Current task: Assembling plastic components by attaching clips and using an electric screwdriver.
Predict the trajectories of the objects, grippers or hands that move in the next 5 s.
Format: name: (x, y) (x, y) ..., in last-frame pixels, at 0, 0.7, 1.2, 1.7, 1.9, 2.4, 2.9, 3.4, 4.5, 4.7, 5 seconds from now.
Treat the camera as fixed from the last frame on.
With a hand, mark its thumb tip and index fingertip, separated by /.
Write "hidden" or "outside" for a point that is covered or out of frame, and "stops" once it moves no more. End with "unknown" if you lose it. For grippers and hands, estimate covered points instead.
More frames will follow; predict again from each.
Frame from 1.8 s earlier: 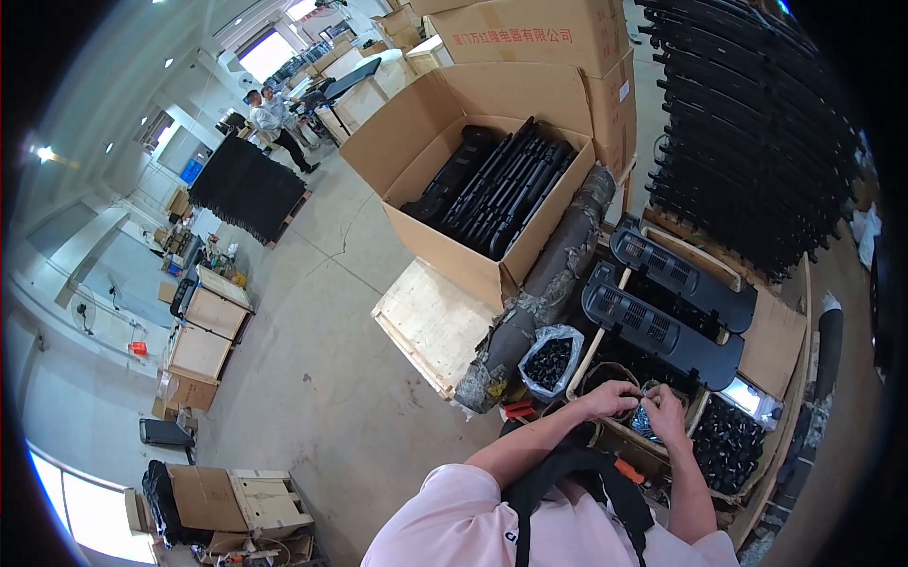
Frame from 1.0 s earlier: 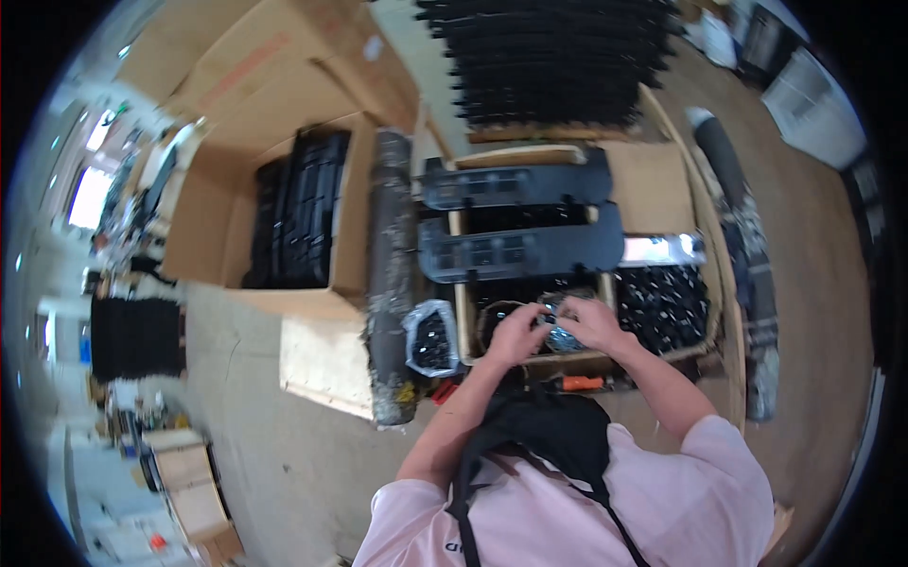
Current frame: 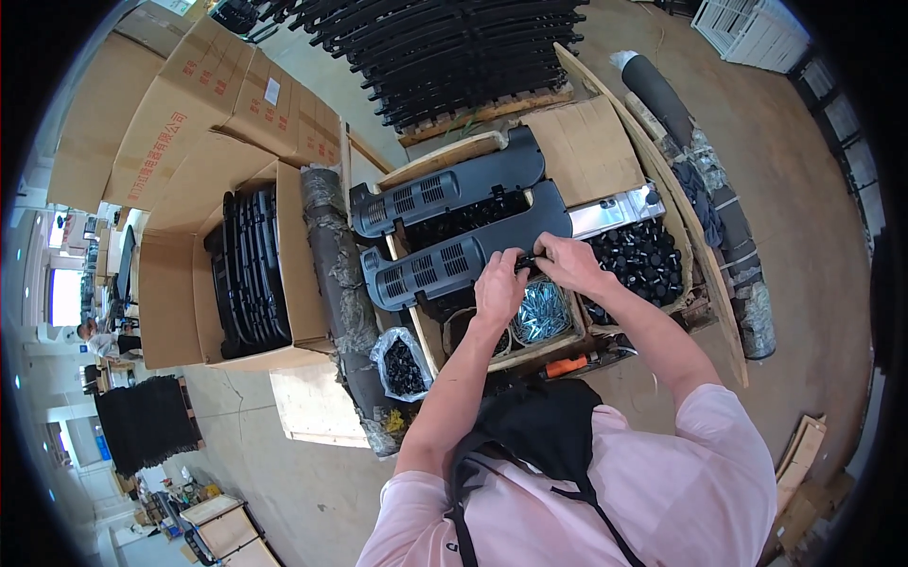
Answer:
small black plastic clip: hidden hidden hidden (480, 315) (474, 315) (446, 312) (429, 294) (422, 296) hidden hidden hidden
left hand: (524, 271)/(519, 254) (493, 301)/(495, 292) (492, 322)/(490, 307) (486, 321)/(477, 309) (479, 324)/(472, 313) (448, 319)/(440, 303) (428, 304)/(420, 286) (409, 314)/(406, 298) (452, 296)/(456, 290) (452, 296)/(455, 290) (449, 287)/(449, 279)
right hand: (541, 260)/(543, 252) (539, 256)/(536, 251) (503, 283)/(501, 284) (485, 301)/(487, 301) (485, 310)/(485, 309) (459, 308)/(462, 302) (438, 291)/(440, 285) (439, 290)/(440, 283) (455, 273)/(451, 268) (453, 276)/(450, 272) (455, 275)/(458, 268)

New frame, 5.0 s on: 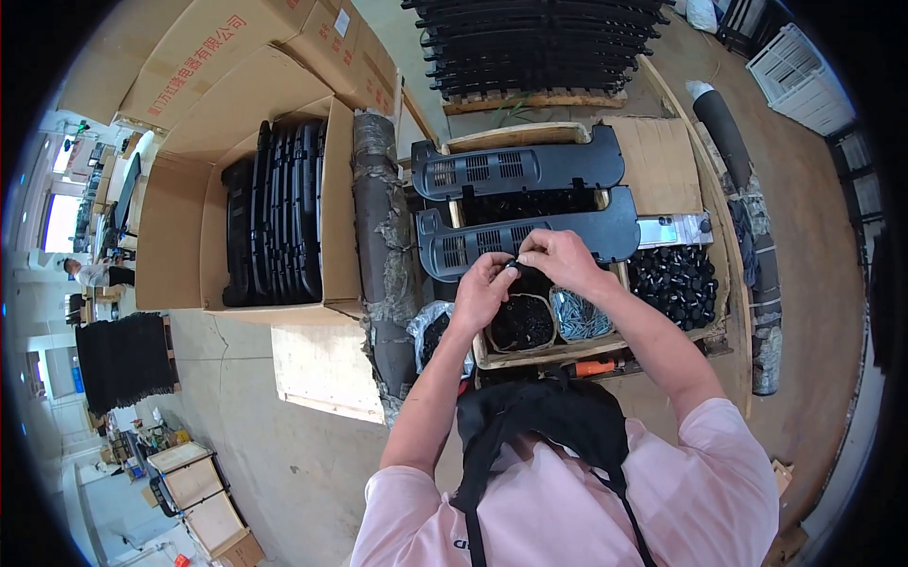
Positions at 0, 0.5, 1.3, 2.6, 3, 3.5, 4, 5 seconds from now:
small black plastic clip: (515, 264) (480, 210) (466, 196) hidden hidden hidden hidden hidden
small black plastic clip: hidden hidden hidden (571, 205) (573, 188) (576, 187) hidden hidden
left hand: (514, 270)/(513, 261) (483, 220)/(481, 203) (456, 204)/(451, 184) (575, 212)/(570, 200) (573, 197)/(572, 179) (562, 195)/(561, 164) (493, 291)/(496, 288) (502, 289)/(511, 289)
right hand: (525, 258)/(527, 252) (496, 212)/(500, 208) (486, 191)/(489, 186) (590, 205)/(587, 204) (589, 188)/(590, 185) (589, 188)/(593, 183) (522, 329)/(513, 321) (524, 310)/(527, 308)

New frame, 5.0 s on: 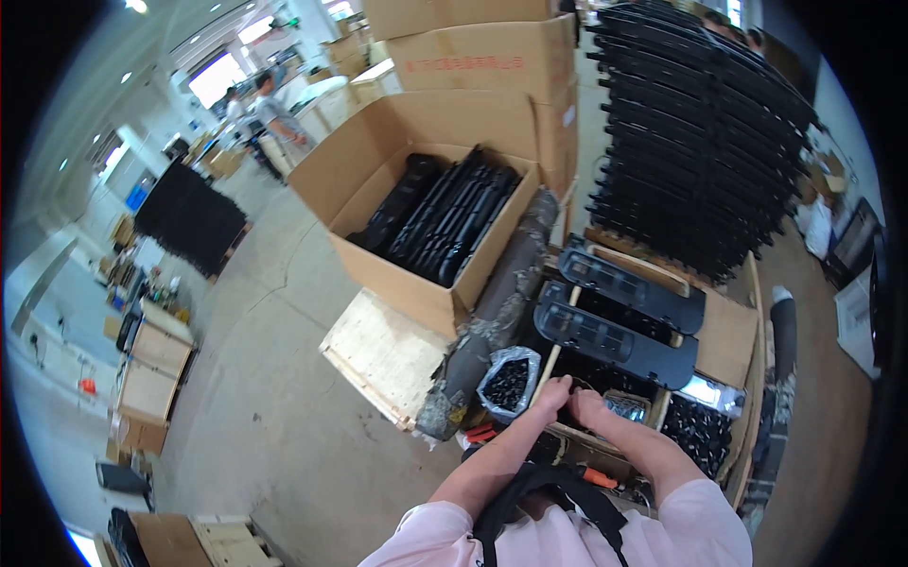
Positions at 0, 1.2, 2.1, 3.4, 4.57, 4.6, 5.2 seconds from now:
orange power screwdriver: (600, 478) (601, 478) (596, 478) (678, 462) (668, 417) (672, 418) (703, 397)
left hand: (566, 375)/(570, 381) (581, 388)/(577, 396) (582, 397)/(583, 401) (600, 388)/(603, 400) (615, 378)/(622, 385) (613, 377)/(622, 386) (633, 379)/(633, 391)
right hand: (570, 403)/(571, 405) (607, 462)/(604, 464) (598, 468)/(596, 475) (670, 463)/(682, 447) (652, 417)/(675, 391) (653, 416)/(676, 389) (689, 391)/(705, 375)

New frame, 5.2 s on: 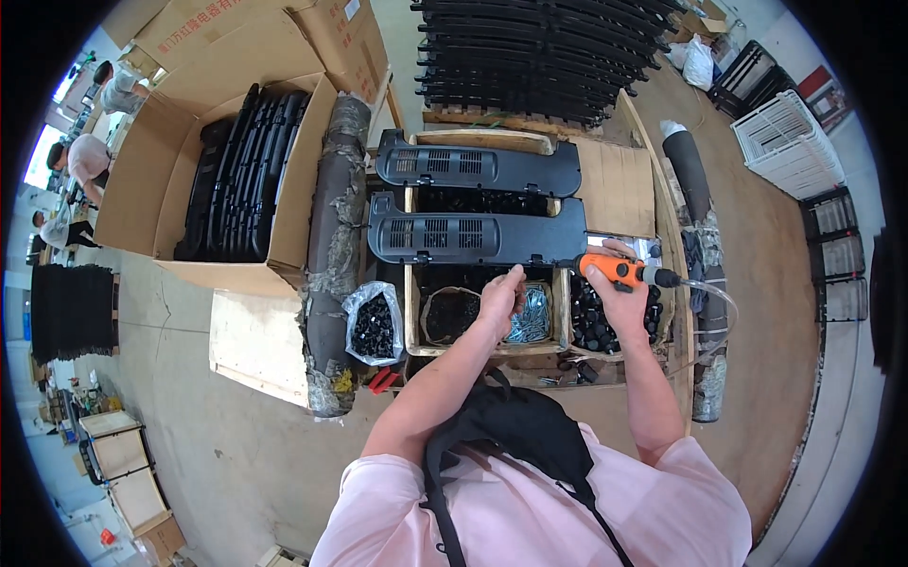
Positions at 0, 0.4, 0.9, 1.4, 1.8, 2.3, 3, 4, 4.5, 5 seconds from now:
orange power screwdriver: (611, 269) (603, 266) (592, 259) (584, 259) (609, 270) (594, 277) (585, 289) (589, 273) (572, 257) (565, 258)
right hand: (590, 271)/(605, 246) (582, 269)/(595, 243) (573, 266)/(580, 241) (563, 269)/(570, 239) (588, 273)/(599, 244) (575, 281)/(586, 250) (561, 295)/(573, 264) (567, 276)/(584, 248) (549, 263)/(557, 241) (543, 267)/(549, 236)

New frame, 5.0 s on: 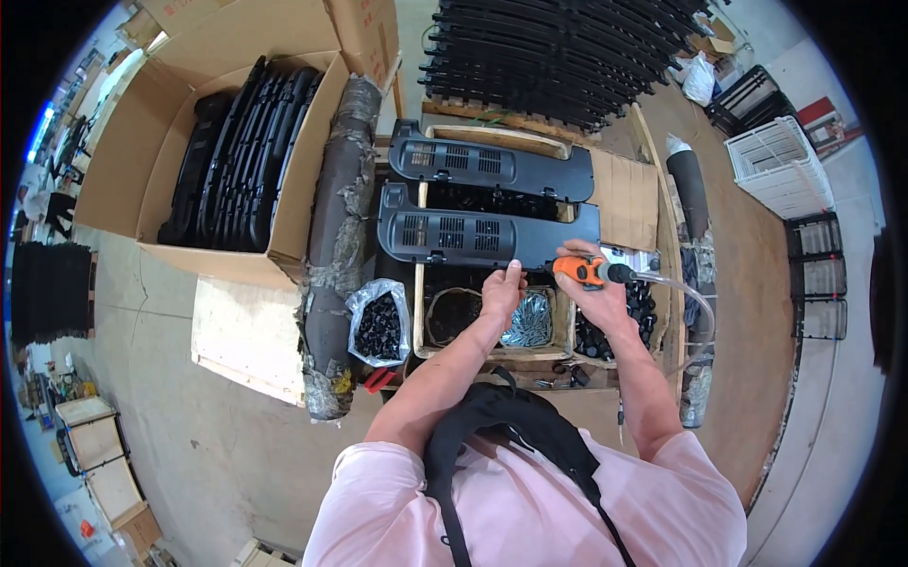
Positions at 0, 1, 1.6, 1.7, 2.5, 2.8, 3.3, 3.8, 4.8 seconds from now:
orange power screwdriver: (582, 269) (552, 271) (546, 287) (545, 288) (520, 315) (525, 297) (507, 259) (497, 255) (514, 253)
handful of small black screws: hidden (473, 308) (477, 309) hidden hidden hidden (463, 292) (465, 288) (461, 296)
left hand: (514, 261)/(523, 277) (469, 281)/(480, 286) (471, 283)/(483, 286) (473, 282)/(485, 285) (469, 280)/(479, 280) (468, 280)/(480, 277) (438, 259)/(469, 272) (440, 254)/(468, 270) (445, 275)/(465, 275)
right hand: (559, 277)/(568, 247) (532, 280)/(539, 247) (526, 297)/(533, 264) (524, 298)/(533, 265) (508, 322)/(501, 291) (508, 310)/(503, 276) (484, 270)/(488, 234) (473, 267)/(476, 234) (489, 269)/(493, 229)

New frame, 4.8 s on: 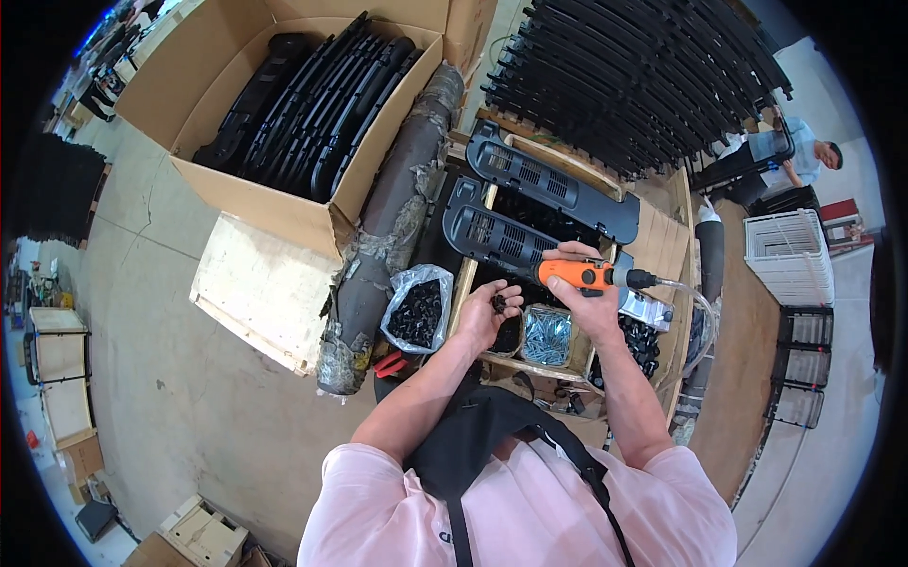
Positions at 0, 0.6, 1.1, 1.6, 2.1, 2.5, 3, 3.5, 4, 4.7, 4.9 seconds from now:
black vented plastic panel: (536, 248) (536, 248) (536, 248) (536, 248) (535, 246) (537, 248) (531, 261) (540, 295) (540, 311) stops
black vented plastic panel: (555, 184) (555, 184) (555, 184) (555, 184) (555, 184) (555, 184) (555, 184) (555, 184) (558, 193) (555, 229) (555, 229)
orange power screwdriver: (576, 274) (582, 285) (574, 285) (566, 278) (545, 260) (524, 259) (573, 264) (606, 304) (617, 328) (657, 315) (657, 314)
handful of small black screws: (498, 302) (497, 305) (500, 298) (499, 297) hidden hidden hidden hidden hidden (555, 298) (564, 298)
left hand: (488, 278)/(506, 283) (494, 278)/(507, 283) (491, 272)/(505, 274) (492, 269)/(506, 267) (504, 270)/(515, 284) (507, 264)/(514, 280) (501, 268)/(509, 289) (525, 308)/(533, 314) (533, 204)/(534, 211) (561, 266)/(566, 283) (571, 267)/(576, 281)
right hand: (551, 282)/(562, 247) (560, 292)/(571, 260) (553, 290)/(565, 258) (544, 288)/(555, 252) (520, 268)/(532, 236) (501, 268)/(505, 243) (546, 271)/(562, 233) (587, 301)/(605, 280) (597, 325)/(613, 304) (643, 311)/(657, 293) (645, 311)/(658, 292)

